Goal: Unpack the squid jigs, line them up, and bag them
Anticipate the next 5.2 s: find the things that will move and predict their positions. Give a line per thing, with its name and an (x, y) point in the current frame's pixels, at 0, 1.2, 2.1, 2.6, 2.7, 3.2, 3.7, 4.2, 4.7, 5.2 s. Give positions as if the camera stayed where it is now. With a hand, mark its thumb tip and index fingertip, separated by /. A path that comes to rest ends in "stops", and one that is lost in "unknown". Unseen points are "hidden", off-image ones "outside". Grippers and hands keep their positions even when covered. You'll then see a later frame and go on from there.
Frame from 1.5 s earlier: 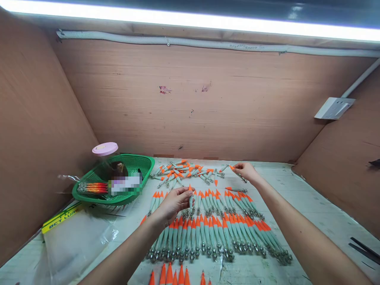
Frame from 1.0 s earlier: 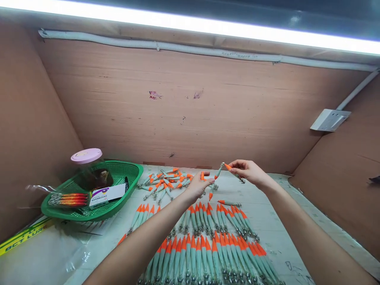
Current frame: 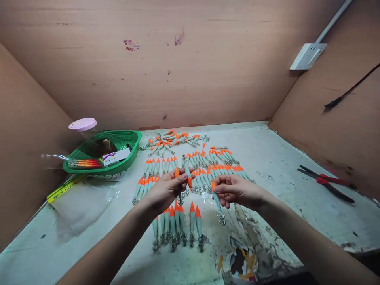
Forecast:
orange-tipped green squid jig: (178, 182) (171, 206) (144, 232) (150, 224) stops
orange-tipped green squid jig: (217, 199) (221, 212) (209, 221) (207, 218) stops
orange-tipped green squid jig: (188, 173) (203, 223) stops
orange-tipped green squid jig: hidden hidden hidden hidden hidden hidden (203, 133) (206, 125) (229, 183) (227, 222)
orange-tipped green squid jig: hidden hidden hidden hidden hidden (216, 146) (223, 136) (231, 136) (233, 188) (230, 221)
left hand: (191, 176)/(190, 172) (176, 203)/(182, 193) (153, 219)/(146, 214) (149, 212)/(145, 212) (155, 196)/(153, 194) (205, 143)/(205, 140) (203, 136)/(203, 133) (203, 127)/(204, 124) (229, 177)/(223, 181) (224, 211)/(220, 201)
right hand: (211, 193)/(215, 190) (221, 219)/(224, 221) (205, 217)/(217, 228) (210, 205)/(221, 218) (215, 184)/(222, 192) (213, 145)/(215, 146) (219, 136)/(221, 137) (229, 133)/(230, 137) (232, 183)/(231, 187) (223, 213)/(229, 216)

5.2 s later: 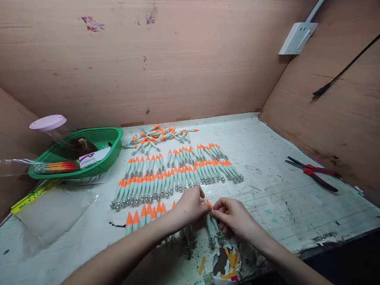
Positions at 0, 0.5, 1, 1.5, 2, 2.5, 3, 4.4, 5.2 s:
orange-tipped green squid jig: (208, 222) (198, 214) stops
orange-tipped green squid jig: (214, 219) (209, 212) stops
orange-tipped green squid jig: hidden hidden hidden (210, 152) (228, 207) (222, 215) hidden hidden hidden
orange-tipped green squid jig: (190, 131) (190, 131) (199, 127) (233, 155) (234, 209) (227, 214) hidden hidden hidden
orange-tipped green squid jig: hidden hidden hidden hidden hidden hidden hidden (174, 119) (245, 199)
orange-tipped green squid jig: hidden hidden hidden hidden hidden hidden hidden (201, 124) (252, 199)
left hand: (208, 209)/(205, 198) (184, 139)/(186, 138) (194, 131)/(194, 129) (211, 151)/(208, 150) (231, 205)/(225, 194) (215, 204)/(217, 201) (173, 132)/(177, 132) (175, 120)/(175, 118) (244, 191)/(238, 190)
right hand: (207, 211)/(214, 213) (203, 140)/(200, 142) (199, 128)/(200, 128) (233, 150)/(233, 153) (224, 200)/(231, 198) (223, 205)/(227, 206) (194, 137)/(191, 137) (199, 121)/(201, 122) (252, 192)/(242, 183)

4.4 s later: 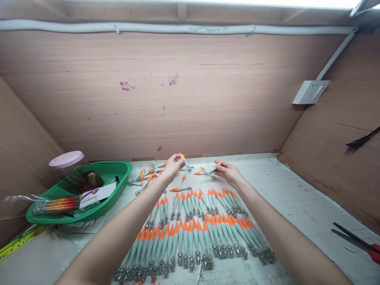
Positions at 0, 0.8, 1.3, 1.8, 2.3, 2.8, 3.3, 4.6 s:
orange-tipped green squid jig: (185, 162) outside outside outside outside outside outside hidden
orange-tipped green squid jig: (214, 169) outside outside outside outside outside outside hidden
orange-tipped green squid jig: (180, 189) (180, 189) (180, 189) (182, 188) (183, 187) (198, 208) (212, 267) outside
pair of orange-tipped green squid jigs: (202, 172) (202, 172) (202, 172) (204, 172) (203, 173) (210, 205) outside outside
left hand: (186, 162)/(186, 160) outside outside/(251, 266) (184, 179)/(187, 179) (178, 189)/(180, 188) (201, 203)/(190, 210) (222, 252)/(206, 259) outside
right hand: (212, 165)/(213, 165) outside/(278, 277) outside (206, 171)/(207, 170) (202, 172)/(203, 172) (209, 209)/(219, 214) outside outside

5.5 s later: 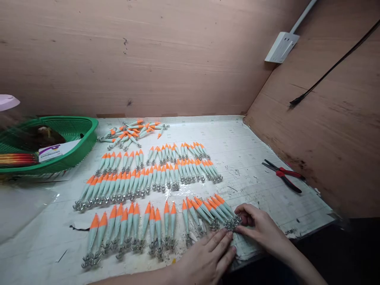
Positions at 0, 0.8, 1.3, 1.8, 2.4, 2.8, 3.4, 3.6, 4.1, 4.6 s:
orange-tipped green squid jig: hidden hidden hidden hidden (131, 120) (131, 120) (156, 126) (161, 131) (169, 136) (191, 129)
orange-tipped green squid jig: hidden hidden hidden hidden (166, 116) (169, 120) (164, 125) (167, 129) (173, 134) (194, 129)
left hand: (228, 276)/(235, 248) (209, 260)/(217, 239) (168, 179)/(174, 171) (141, 131)/(144, 130) (131, 123)/(133, 119) (137, 120)/(136, 121) (161, 125)/(159, 127) (166, 130)/(165, 131) (170, 131)/(169, 138) (193, 122)/(193, 125)
right hand: (239, 226)/(235, 217) (222, 216)/(221, 211) (195, 166)/(196, 170) (160, 133)/(159, 136) (165, 114)/(166, 115) (168, 115)/(168, 118) (165, 121)/(164, 121) (168, 125)/(167, 126) (174, 130)/(172, 132) (189, 121)/(190, 124)

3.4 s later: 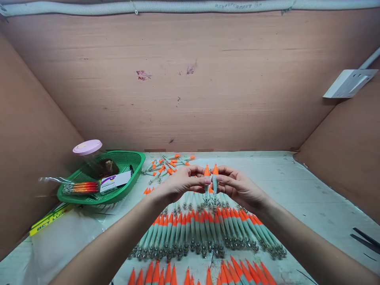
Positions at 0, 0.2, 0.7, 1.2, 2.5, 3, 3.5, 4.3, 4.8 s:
orange-tipped green squid jig: (207, 180) (213, 186) (220, 192) (231, 169) hidden hidden hidden hidden hidden
orange-tipped green squid jig: (215, 180) (220, 186) (226, 192) (235, 169) hidden hidden hidden hidden hidden
orange-tipped green squid jig: hidden hidden hidden hidden (218, 169) (224, 173) (219, 173) (207, 164) (209, 167)
orange-tipped green squid jig: hidden hidden hidden hidden (197, 169) (197, 166) (187, 160) (177, 149) (205, 168)
left hand: (213, 182)/(208, 179) (220, 190)/(215, 185) (224, 189)/(217, 191) (233, 161)/(232, 165) (197, 171)/(195, 168) (198, 165)/(197, 162) (186, 163)/(190, 162) (177, 147)/(179, 147) (209, 165)/(207, 163)
right hand: (218, 177)/(213, 174) (222, 183)/(218, 180) (229, 190)/(223, 188) (228, 159)/(229, 163) (212, 164)/(215, 167) (223, 163)/(226, 165) (214, 167)/(211, 169) (205, 163)/(207, 163) (207, 166)/(210, 167)

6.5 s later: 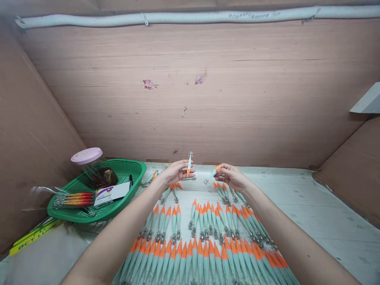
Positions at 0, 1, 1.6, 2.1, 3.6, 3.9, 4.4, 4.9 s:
orange-tipped green squid jig: hidden (185, 178) (195, 173) (194, 175) hidden hidden hidden hidden
orange-tipped green squid jig: hidden hidden hidden hidden (166, 191) (166, 182) (174, 186) (187, 191)
orange-tipped green squid jig: hidden hidden hidden hidden hidden (175, 182) (177, 186) (192, 190)
left hand: (191, 164)/(193, 164) (176, 184)/(180, 186) (169, 163)/(173, 162) (171, 157)/(170, 158) (169, 183)/(168, 180) (168, 180)/(169, 178) (176, 187)/(175, 181) (177, 181)/(176, 182)
right hand: (216, 169)/(219, 171) (186, 179)/(186, 177) (193, 175)/(196, 176) (192, 178)/(196, 177) unknown

